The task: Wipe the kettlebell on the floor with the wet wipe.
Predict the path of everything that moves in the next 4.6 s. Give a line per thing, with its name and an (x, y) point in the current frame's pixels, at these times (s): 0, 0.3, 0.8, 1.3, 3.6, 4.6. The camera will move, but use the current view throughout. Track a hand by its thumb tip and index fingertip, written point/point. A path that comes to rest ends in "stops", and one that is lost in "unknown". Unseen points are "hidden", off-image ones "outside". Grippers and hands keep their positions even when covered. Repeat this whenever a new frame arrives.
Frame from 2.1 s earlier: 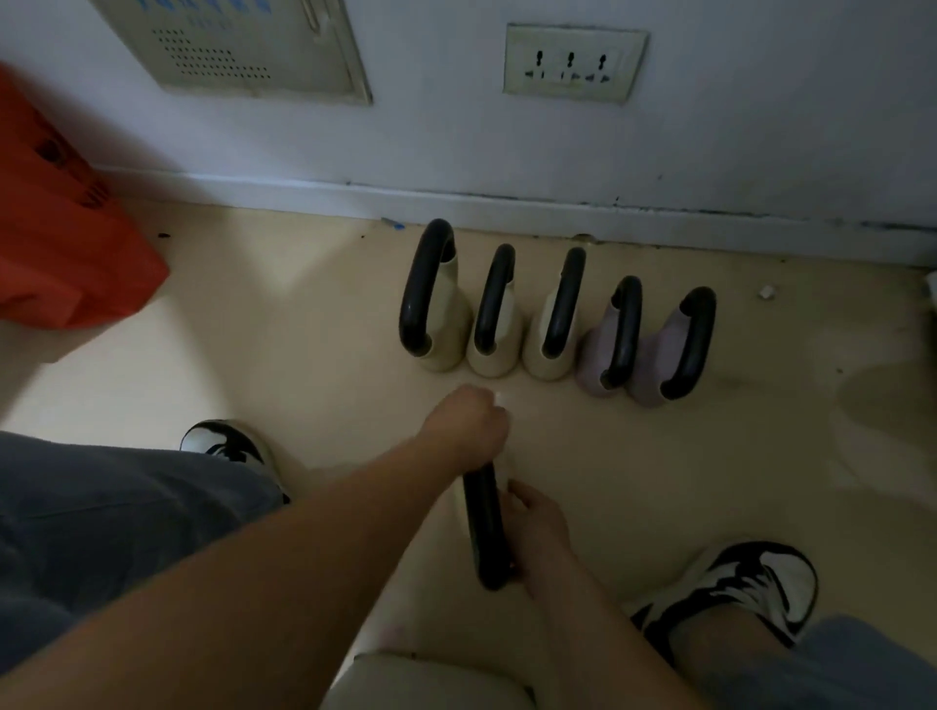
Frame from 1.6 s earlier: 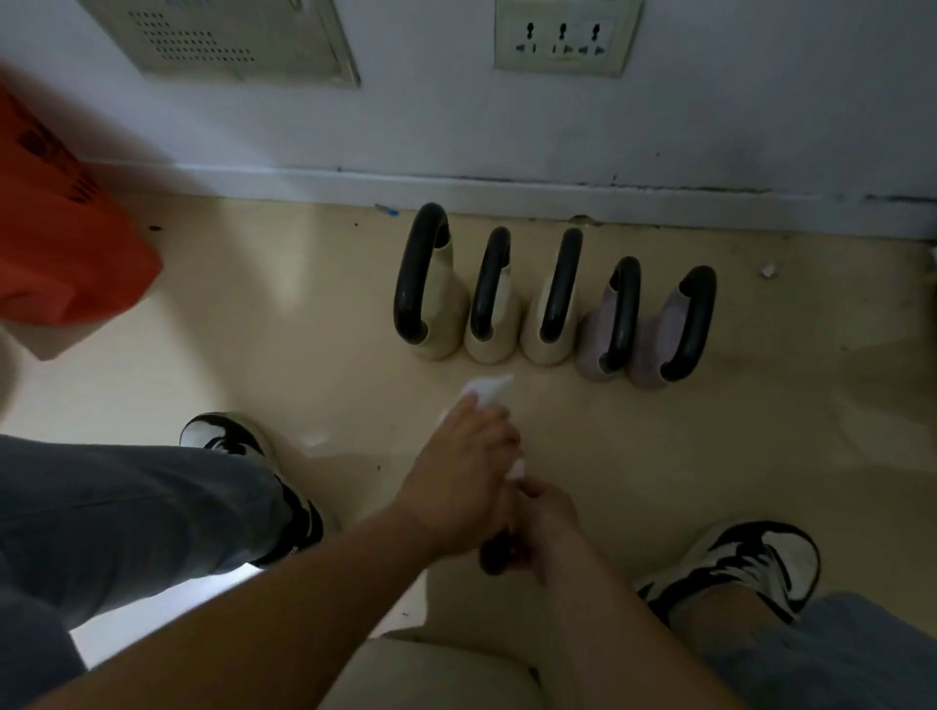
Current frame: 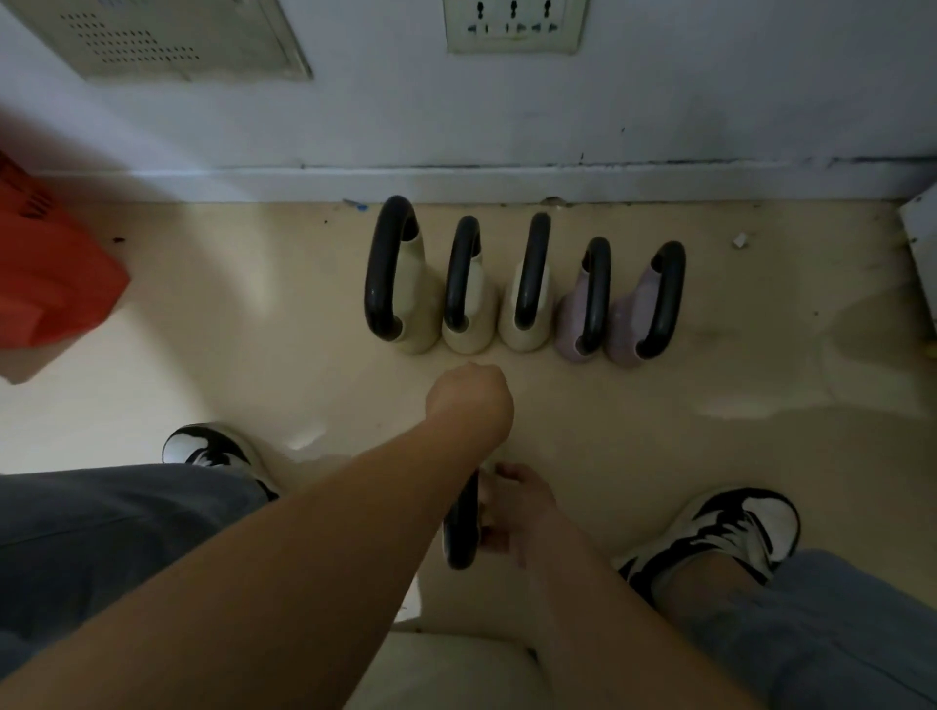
cream kettlebell with black handle: (466, 512) (469, 393) (457, 526) hidden (470, 466) (456, 462)
white wet wipe: hidden (467, 423) (474, 399) (480, 376) (444, 462) (418, 454)
left hand: (479, 401)/(480, 395) (514, 459)/(490, 399) (486, 398)/(486, 394) (512, 458)/(494, 394) (434, 487)/(431, 437) (434, 447)/(434, 469)
right hand: (465, 474)/(486, 465) (469, 482)/(488, 470) (456, 478)/(479, 473) (490, 474)/(485, 474) (479, 468)/(488, 448) (470, 449)/(467, 443)

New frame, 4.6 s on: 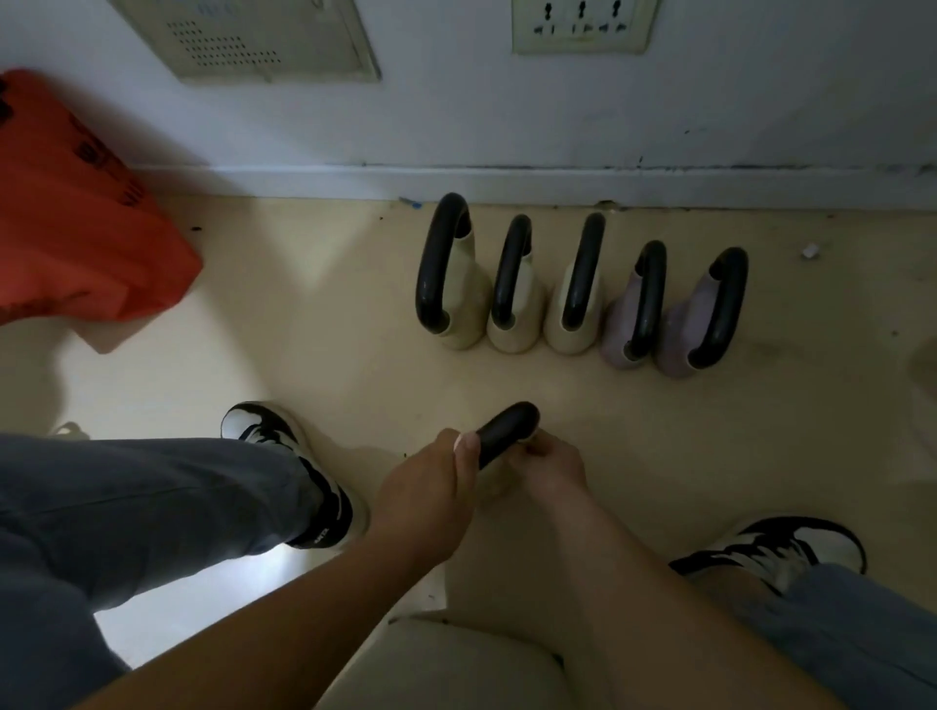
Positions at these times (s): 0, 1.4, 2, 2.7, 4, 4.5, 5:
cream kettlebell with black handle: (493, 457) (459, 465) (457, 470) (450, 530) (450, 461) (459, 470) (468, 402)
white wet wipe: (460, 442) (479, 371) (482, 363) (456, 364) (502, 425) (452, 369) (483, 449)
left hand: (476, 436)/(473, 459) (488, 362)/(489, 391) (474, 363)/(480, 403) (506, 446)/(494, 434) (444, 402)/(455, 411) (453, 379)/(453, 351) (476, 507)/(459, 435)
right hand: (509, 445)/(505, 439) (488, 429)/(484, 432) (492, 435)/(488, 443) (507, 438)/(495, 439) (486, 429)/(484, 436) (465, 437)/(488, 426) (490, 444)/(494, 442)

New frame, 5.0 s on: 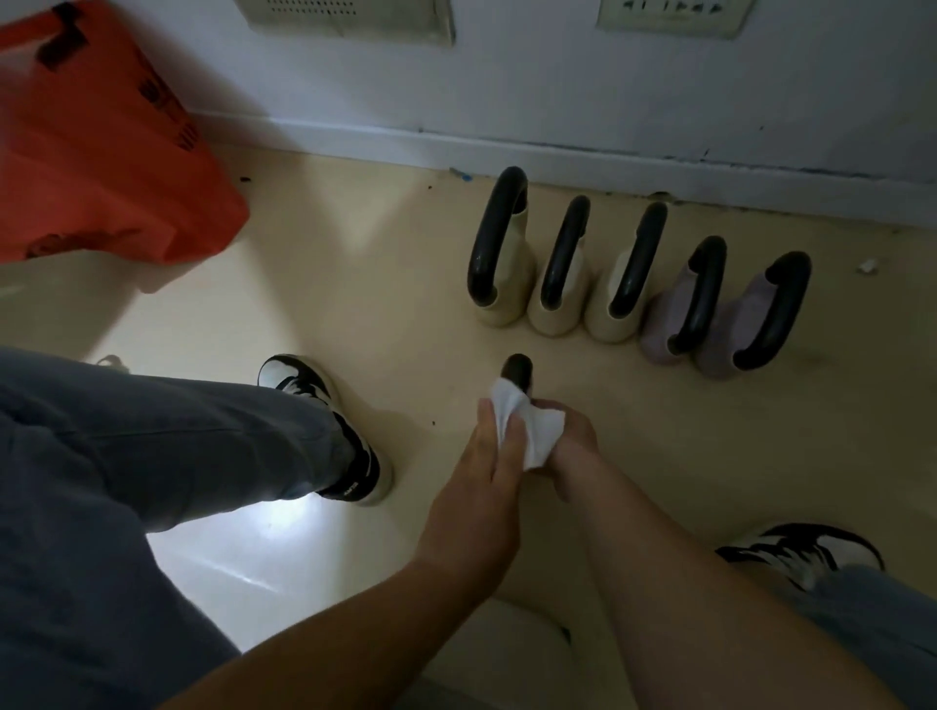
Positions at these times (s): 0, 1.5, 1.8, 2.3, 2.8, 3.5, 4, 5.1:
cream kettlebell with black handle: (515, 375) (481, 509) (481, 509) (481, 509) (481, 509) (481, 509) (473, 445) (478, 426)
white wet wipe: (527, 422) (524, 521) (505, 450) (528, 450) (545, 431) (547, 423) (471, 436) (515, 452)
left hand: (513, 476)/(507, 405) (491, 498)/(508, 493) (508, 418)/(514, 421) (508, 408)/(494, 413) (493, 439)/(513, 436) (454, 475)/(471, 447) (453, 482)/(469, 465) (444, 484)/(452, 454)
right hand: (524, 420)/(526, 420) (535, 457)/(510, 488) (564, 388)/(544, 432) (545, 396)/(541, 414) (591, 357)/(573, 383) (536, 433)/(530, 436) (519, 391)/(488, 417) (495, 440)/(492, 445)

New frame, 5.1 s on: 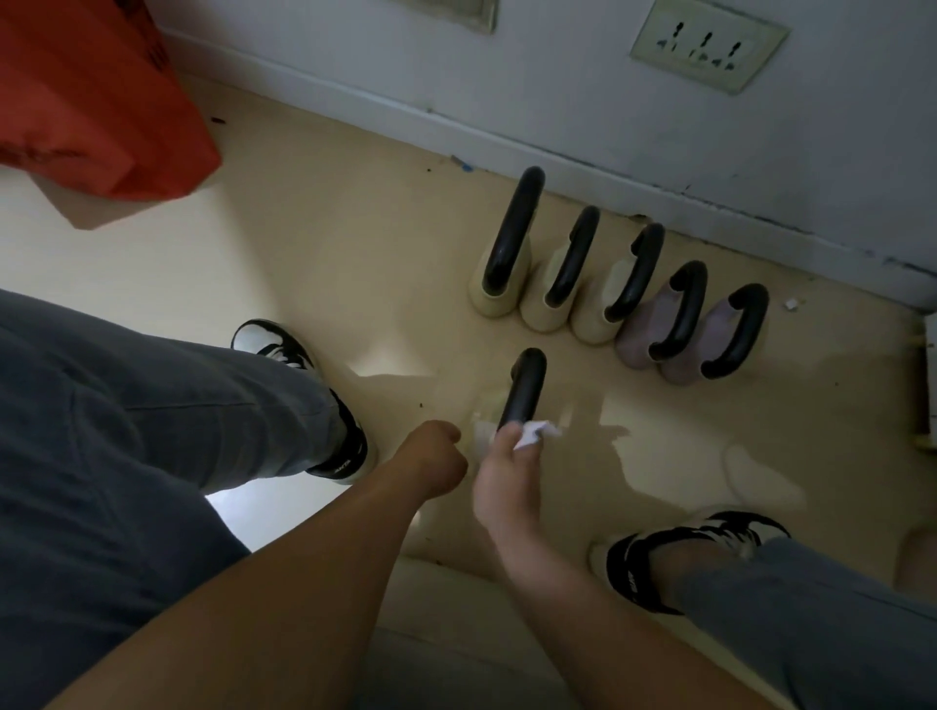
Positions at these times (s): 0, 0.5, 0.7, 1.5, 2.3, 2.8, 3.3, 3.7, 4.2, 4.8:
cream kettlebell with black handle: (512, 407) (513, 413) (512, 406) (506, 430) (507, 435) (509, 434) (508, 433) (507, 429) (512, 433) (518, 438)
white wet wipe: (530, 435) (525, 449) (517, 434) (551, 446) (539, 468) (526, 457) (504, 480) (470, 494) (485, 437) (453, 434)
left hand: (447, 463)/(450, 435) (461, 456)/(452, 434) (464, 463)/(454, 450) (440, 460)/(446, 450) (446, 475)/(448, 455) (433, 476)/(436, 460) (434, 474)/(436, 455) (437, 461)/(449, 452) (510, 374)/(525, 399) (460, 431)/(458, 463)
right hand: (515, 422)/(504, 427) (510, 434)/(505, 436) (500, 421)/(495, 424) (549, 442)/(508, 474) (527, 449)/(493, 472) (536, 421)/(495, 438) (544, 415)/(504, 427) (528, 438)/(481, 460) (506, 356)/(485, 382) (550, 399)/(522, 427)

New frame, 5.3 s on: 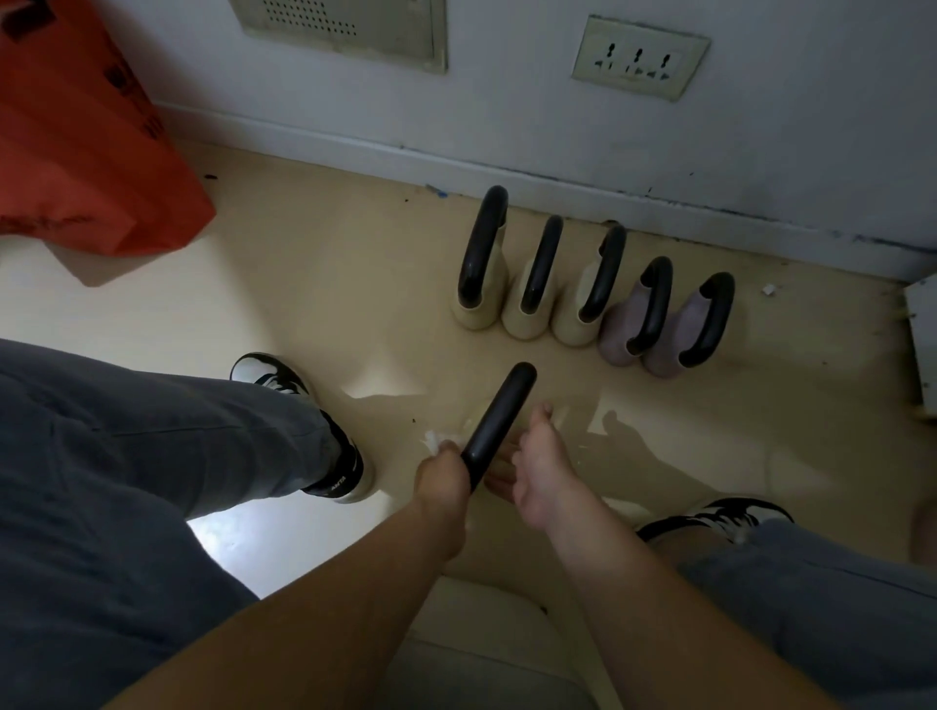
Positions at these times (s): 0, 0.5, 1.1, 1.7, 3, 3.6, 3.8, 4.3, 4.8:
cream kettlebell with black handle: (495, 426) (507, 408) (491, 435) (486, 461) (487, 461) (506, 391) (509, 387) (502, 396) (495, 425)
white wet wipe: (433, 442) (469, 426) (486, 305) (562, 384) (519, 417) (508, 423) (502, 412) (498, 431) (476, 468)
left hand: (452, 446)/(466, 462) (488, 411)/(500, 437) (490, 301)/(495, 331) (556, 385)/(530, 380) (521, 386)/(517, 375) (511, 458)/(492, 391) (504, 445)/(488, 391) (498, 462)/(486, 410) (477, 506)/(470, 496)
right hand: (539, 398)/(507, 435) (541, 399)/(483, 437) (518, 410)/(506, 417) (529, 413)/(512, 408) (525, 423)/(510, 418) (520, 415)/(501, 425) (515, 420)/(498, 420) (515, 421)/(492, 436) (506, 434)/(492, 441)

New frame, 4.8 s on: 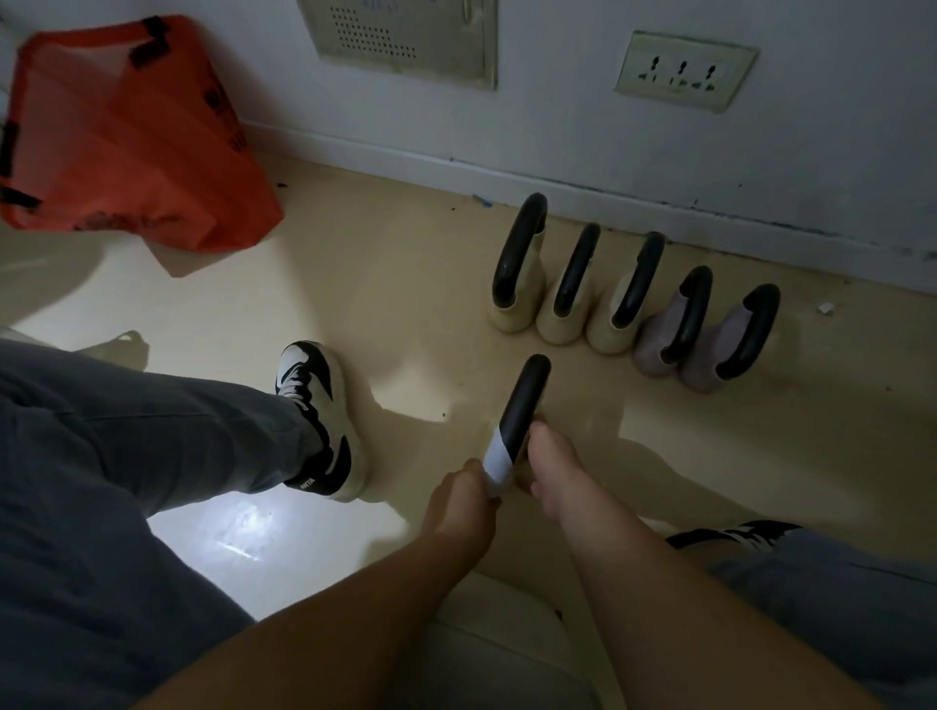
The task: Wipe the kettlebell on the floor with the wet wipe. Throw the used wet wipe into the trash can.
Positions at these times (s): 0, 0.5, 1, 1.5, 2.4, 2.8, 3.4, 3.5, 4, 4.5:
cream kettlebell with black handle: (518, 419) (513, 426) (519, 423) (507, 414) (463, 228) (459, 224) hidden hidden hidden hidden
white wet wipe: (498, 460) (435, 436) (538, 438) (526, 422) (477, 225) (449, 204) outside outside hidden hidden
left hand: (495, 496)/(490, 487) (445, 481)/(430, 468) (508, 374)/(517, 411) (490, 364)/(511, 400) (465, 215)/(470, 212) (435, 157)/(435, 180) outside outside unknown
right hand: (528, 427)/(515, 436) (535, 417)/(520, 430) (550, 402)/(532, 416) (541, 388)/(503, 395) (465, 241)/(459, 227) (475, 206)/(472, 203) outside outside unknown

